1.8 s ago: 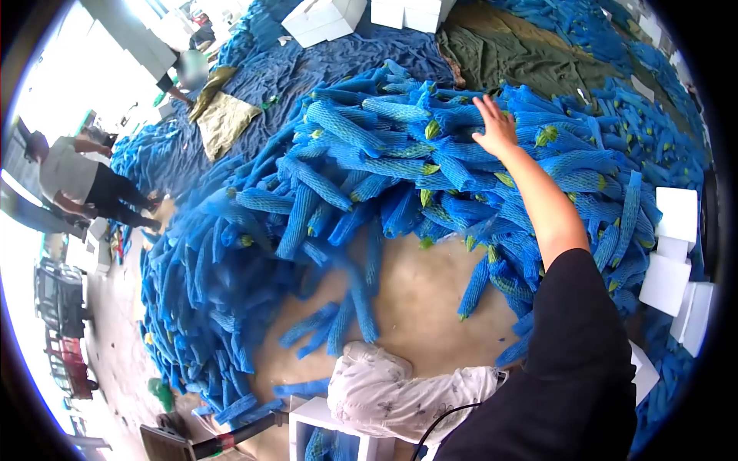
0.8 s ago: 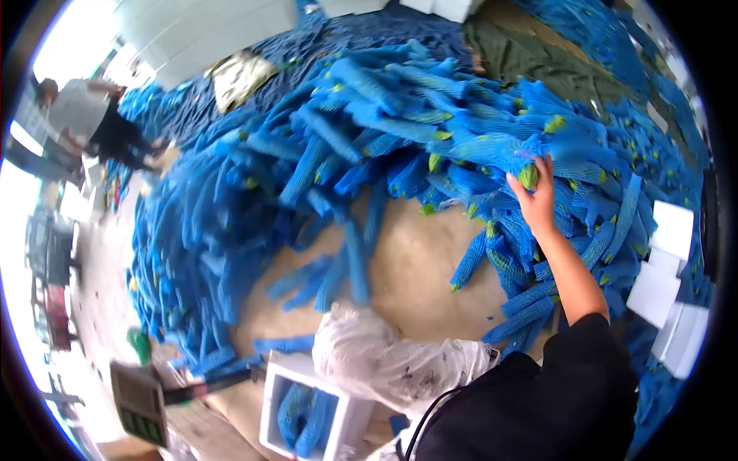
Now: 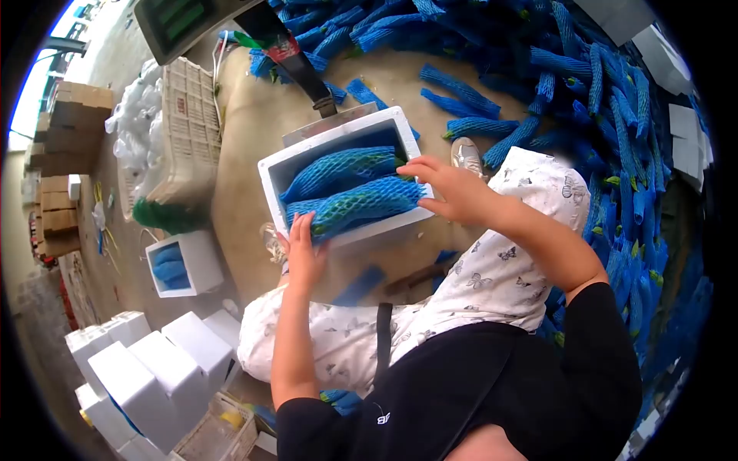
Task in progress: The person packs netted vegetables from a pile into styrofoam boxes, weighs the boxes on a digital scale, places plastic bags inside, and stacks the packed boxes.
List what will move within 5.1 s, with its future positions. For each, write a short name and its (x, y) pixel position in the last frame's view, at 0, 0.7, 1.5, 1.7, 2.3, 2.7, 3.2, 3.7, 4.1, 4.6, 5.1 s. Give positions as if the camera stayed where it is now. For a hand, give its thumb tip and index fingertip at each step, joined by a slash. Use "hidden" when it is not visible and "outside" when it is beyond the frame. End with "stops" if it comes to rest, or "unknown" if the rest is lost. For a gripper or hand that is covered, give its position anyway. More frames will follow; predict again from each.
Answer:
gourd in blue foam net: (360, 204) (331, 192) (352, 186) (417, 80) (611, 118) (581, 126) (566, 137) hidden hidden hidden hidden
gourd in blue foam net: hidden hidden (306, 194) (306, 194) (371, 179) (365, 187) (368, 191) (368, 195) (374, 188) (374, 188) (371, 178)
gourd in blue foam net: (340, 169) (340, 169) (340, 169) (340, 169) (340, 169) (340, 169) (340, 169) (340, 169) (346, 151) (356, 153) (343, 149)
left hand: (322, 239)/(308, 215) (264, 213)/(259, 196) (280, 206)/(280, 195) (333, 216)/(327, 197) (350, 191)/(331, 196) (341, 201)/(337, 220) (356, 216)/(345, 191) (361, 207)/(347, 186) (327, 168)/(320, 138) (345, 177)/(327, 152) (333, 208)/(324, 182)
right hand: (424, 201)/(402, 170) (368, 208)/(352, 204) (392, 191)/(376, 158) (452, 119)/(462, 83) (610, 165)/(635, 156) (583, 172)/(605, 158) (570, 182)/(589, 167) (552, 227)/(562, 216) (537, 215)/(543, 204) (538, 235)/(548, 224) (542, 214)/(549, 201)

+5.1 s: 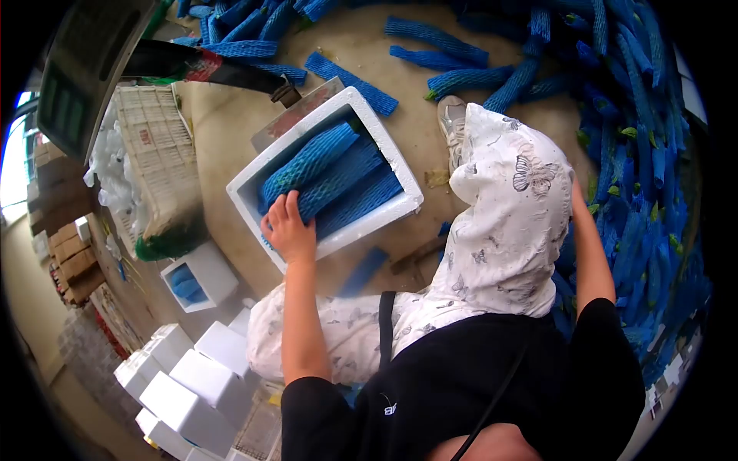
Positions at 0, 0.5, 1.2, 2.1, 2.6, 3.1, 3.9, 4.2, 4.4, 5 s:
gourd in blue foam net: (340, 179) (312, 181) hidden hidden hidden (323, 171) stops
netted gourd with exposed green tip: hidden hidden hidden (581, 127) (574, 148) (503, 69) (579, 169) stops
left hand: (310, 216)/(291, 196) (291, 204)/(271, 190) (319, 186)/(310, 143) (320, 177)/(305, 141) (324, 181)/(302, 144) (290, 228)/(276, 205) (294, 400)/(264, 351) (317, 398)/(282, 355) (314, 396)/(279, 360) (297, 374)/(274, 342)
right hand: (550, 173)/(557, 157) (320, 186)/(309, 184) (571, 117)/(576, 119) (598, 95)/(601, 110) (594, 163)/(587, 153) (559, 175)/(569, 119) (618, 261)/(630, 261) (636, 259)/(647, 263) (635, 260)/(647, 264) (668, 234)/(660, 223)

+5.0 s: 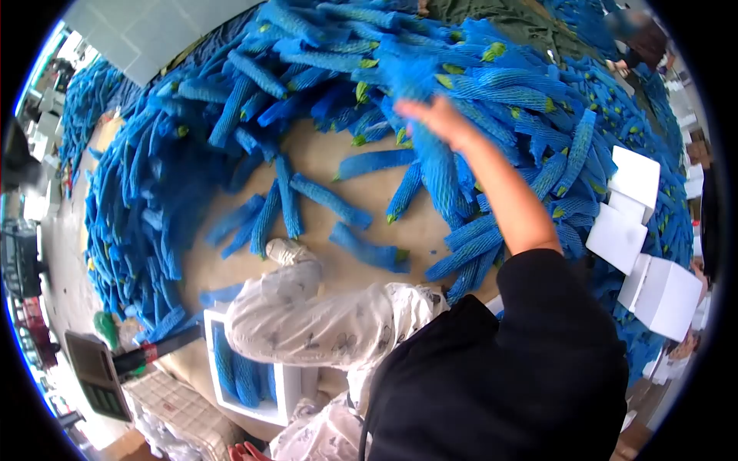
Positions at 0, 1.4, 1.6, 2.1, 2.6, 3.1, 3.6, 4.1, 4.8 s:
gourd in blue foam net: (431, 150) (453, 183) (453, 183) hidden hidden hidden hidden hidden hidden
gourd in blue foam net: hidden hidden (539, 130) (533, 128) (463, 113) (222, 424) (244, 367) (263, 368) (263, 368)
gourd in blue foam net: (266, 217) (266, 217) (266, 217) (266, 217) (266, 217) (266, 217) (266, 222) (265, 228) (185, 306)
left hand: (238, 454)/(230, 446) (236, 457)/(224, 438) (255, 460)/(244, 450) outside outside (314, 409)/(298, 395) (260, 386)/(235, 377) (274, 379)/(254, 366) (236, 391)/(223, 380)
right hand: (397, 107)/(400, 108) (463, 136)/(469, 112) (502, 126)/(508, 111) (488, 118)/(498, 104) (460, 107)/(451, 110) (243, 405)/(215, 408) (192, 338)/(180, 344) (271, 218)/(262, 210) (195, 304)/(190, 292)

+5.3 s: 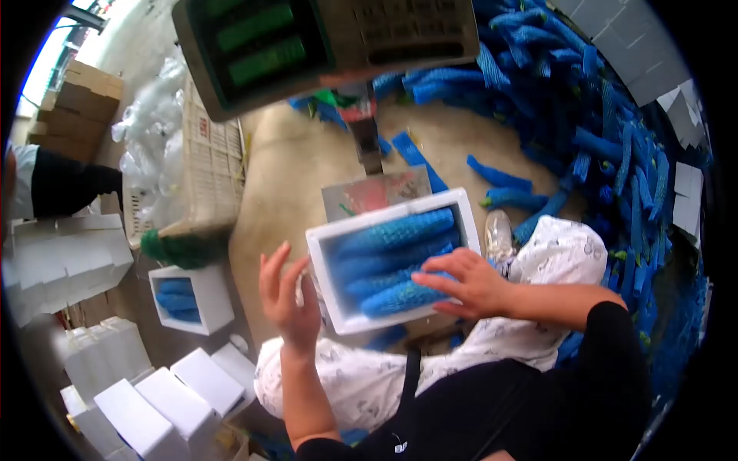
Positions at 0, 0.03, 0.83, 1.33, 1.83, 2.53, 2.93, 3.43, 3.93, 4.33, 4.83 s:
gourd in blue foam net: (394, 259) (394, 259) (394, 259) (394, 259) (394, 259) (394, 259) (394, 259) (394, 259) (394, 245) (343, 263) (147, 300)
gourd in blue foam net: (394, 233) (394, 233) (394, 233) (394, 233) (394, 233) (394, 233) (394, 233) (394, 233) (394, 219) (344, 235) (138, 286)
gourd in blue foam net: (386, 282) (386, 282) (386, 282) (386, 282) (386, 282) (386, 282) (386, 282) (386, 282) (399, 274) (342, 300) (156, 313)
gourd in blue foam net: (413, 295) (410, 295) (413, 297) (413, 292) (413, 296) (413, 296) (413, 296) (413, 296) (411, 283) (361, 305) (166, 326)
white foam box of netted gourds: (394, 262) (394, 262) (394, 262) (394, 262) (394, 262) (394, 262) (394, 262) (394, 262) (399, 255) (346, 286) (156, 316)
left hand: (301, 275)/(304, 261) (299, 278)/(302, 264) (354, 291)/(351, 281) (385, 305)/(381, 298) (367, 308)/(361, 303) (374, 312)/(373, 310) (374, 315)/(369, 313) (367, 316)/(361, 313) (349, 305)/(326, 283) (286, 319)/(280, 298) (133, 342)/(121, 337)
right hand: (437, 305)/(420, 277) (437, 303)/(420, 279) (433, 309)/(429, 293) (451, 283)/(447, 278) (461, 278)/(463, 278) (463, 299)/(470, 290) (462, 302)/(463, 293) outside (472, 262)/(475, 244) (440, 293)/(442, 285) (192, 307)/(198, 298)

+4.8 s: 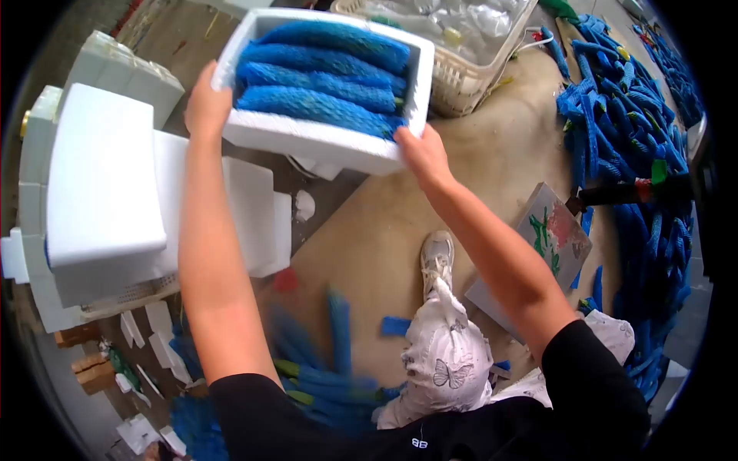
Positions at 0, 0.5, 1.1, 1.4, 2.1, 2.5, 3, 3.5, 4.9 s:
white foam box of netted gourds: (323, 86) (309, 84) (295, 90) stops
left hand: (226, 81)/(216, 60) (296, 109)/(285, 94) (543, 345)/(554, 330) (549, 373)/(559, 362) (518, 321)/(523, 308) (398, 364)/(393, 353) (430, 385)/(421, 376) (251, 460)/outside outside
right hand: (398, 132)/(401, 132) (497, 302)/(502, 275) (571, 394)/(574, 393) (524, 396)/(524, 393) (520, 406)/(520, 402) (542, 397)/(542, 392) (596, 337)/(595, 330) (621, 348)/(621, 340) (581, 371)/(582, 373)

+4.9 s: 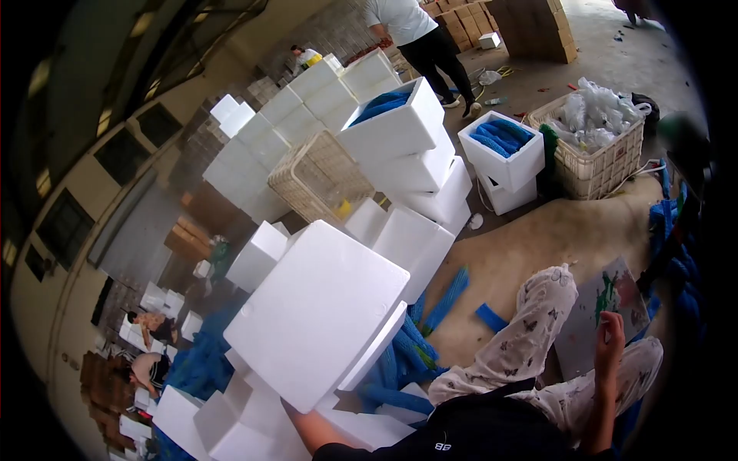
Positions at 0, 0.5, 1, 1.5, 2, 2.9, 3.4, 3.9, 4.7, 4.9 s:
empty white foam box: (317, 311) (245, 300) (576, 202) (601, 316) (608, 316) stops
translucent plastic bag: hidden hidden hidden hidden hidden (598, 138) (580, 132) (552, 192) (544, 286) (553, 278)
left hand: (259, 338)/(266, 337) (273, 315)/(270, 309) (553, 302)/(553, 275) (595, 355)/(606, 346) (585, 169)/(580, 154) (583, 166)/(582, 157) (575, 153)/(581, 151) (534, 200)/(553, 208) (521, 287)/(533, 267) (525, 312)/(535, 282)
right hand: (604, 325)/(603, 317) (425, 339)/(417, 312) (636, 304)/(639, 283) (629, 360)/(641, 364) (615, 191)/(616, 173) (599, 143)/(596, 130) (584, 149)/(587, 146) (583, 222)/(589, 215) (572, 265)/(575, 251) (574, 248)/(579, 239)

